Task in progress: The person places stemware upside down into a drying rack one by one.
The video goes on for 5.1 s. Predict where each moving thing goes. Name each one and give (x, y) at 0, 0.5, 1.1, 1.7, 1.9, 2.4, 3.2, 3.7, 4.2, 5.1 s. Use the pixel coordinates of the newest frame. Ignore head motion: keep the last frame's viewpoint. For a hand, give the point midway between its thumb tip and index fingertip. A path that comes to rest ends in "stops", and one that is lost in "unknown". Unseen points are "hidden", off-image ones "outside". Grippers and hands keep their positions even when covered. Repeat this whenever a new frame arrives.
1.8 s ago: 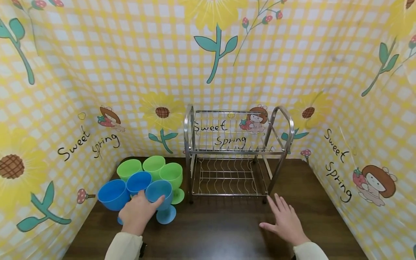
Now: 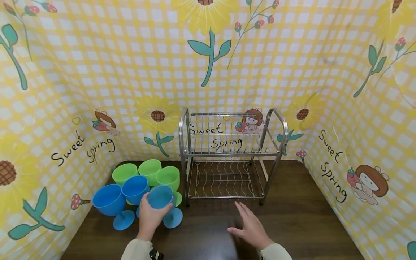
light blue plastic goblet: (163, 202) (175, 206) (202, 205) (220, 205) (225, 205) (230, 204) (217, 213) (214, 212) (213, 209) (208, 182)
left hand: (153, 196) (159, 203) (183, 205) (200, 208) (204, 210) (200, 207) (214, 206) (209, 200) (202, 195) (197, 167)
right hand: (224, 213) (218, 214) (218, 207) (221, 198) (225, 197) (227, 196) (211, 209) (207, 209) (223, 195) (268, 166)

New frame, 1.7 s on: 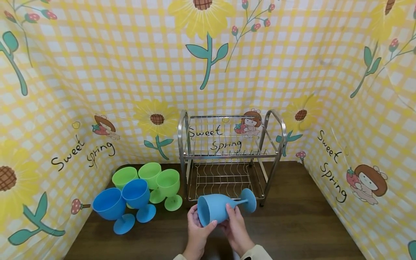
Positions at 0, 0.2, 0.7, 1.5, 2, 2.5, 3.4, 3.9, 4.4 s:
light blue plastic goblet: (220, 207) (225, 206) (230, 205) (217, 215) (214, 214) (213, 211) (207, 184) (209, 157) (206, 131)
left hand: (200, 210) (204, 212) (200, 209) (213, 208) (209, 202) (202, 197) (196, 169) (196, 142) (194, 119)
right hand: (221, 200) (225, 198) (226, 198) (211, 211) (207, 211) (223, 196) (267, 167) stops

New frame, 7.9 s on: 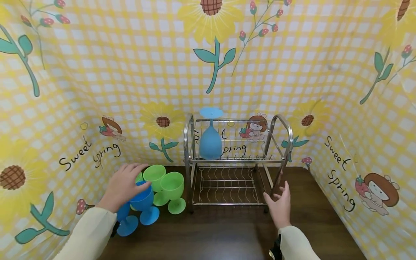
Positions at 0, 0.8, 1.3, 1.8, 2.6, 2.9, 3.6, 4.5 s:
bright blue plastic goblet: (143, 199) (143, 199) (140, 200) (143, 198) (146, 201) (151, 205) (172, 217) (216, 204)
left hand: (144, 173) (134, 192) (134, 204) (135, 197) (137, 196) (142, 202) (156, 216) (200, 205)
right hand: (268, 185) (248, 194) (227, 204) (214, 217) (212, 223) (212, 221) (204, 221) (218, 205)

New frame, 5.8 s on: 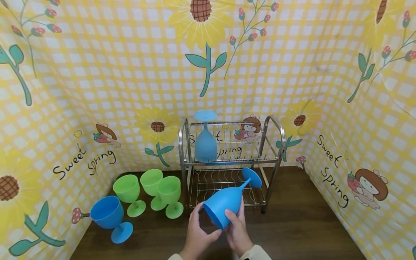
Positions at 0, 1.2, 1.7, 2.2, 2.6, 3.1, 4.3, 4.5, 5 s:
bright blue plastic goblet: (229, 201) (221, 205) (220, 205) (216, 203) (216, 190) (222, 170) (235, 141) (236, 141) (235, 136)
left hand: (206, 213) (214, 200) (215, 204) (212, 200) (211, 187) (217, 168) (230, 140) (230, 139) (230, 133)
right hand: (226, 199) (213, 208) (212, 208) (215, 206) (228, 196) (255, 183) (265, 173) stops

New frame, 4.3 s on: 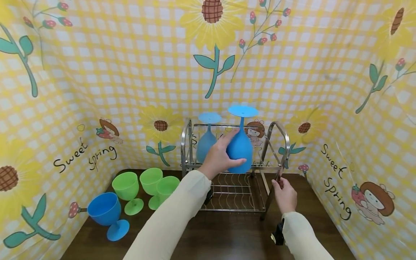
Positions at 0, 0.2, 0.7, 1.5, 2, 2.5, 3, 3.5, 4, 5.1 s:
left hand: (235, 143) (234, 143) (234, 137) (235, 136) (233, 135) (231, 136) (232, 140) (231, 141) (231, 141) (202, 156)
right hand: (268, 179) (268, 180) (268, 181) (267, 181) (267, 180) (266, 181) (266, 181) (267, 180) (266, 181) (266, 188)

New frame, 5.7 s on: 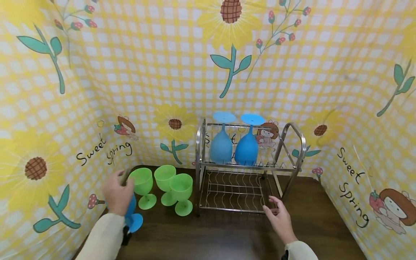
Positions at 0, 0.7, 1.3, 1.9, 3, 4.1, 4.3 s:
bright blue plastic goblet: (131, 207) (131, 207) (131, 207) (126, 204) (140, 210) (211, 210) (225, 208)
left hand: (123, 173) (88, 200) (97, 196) (118, 198) (125, 206) (190, 208) (202, 206)
right hand: (259, 200) (240, 215) (221, 230) (225, 232) (222, 233) (213, 228) (222, 222)

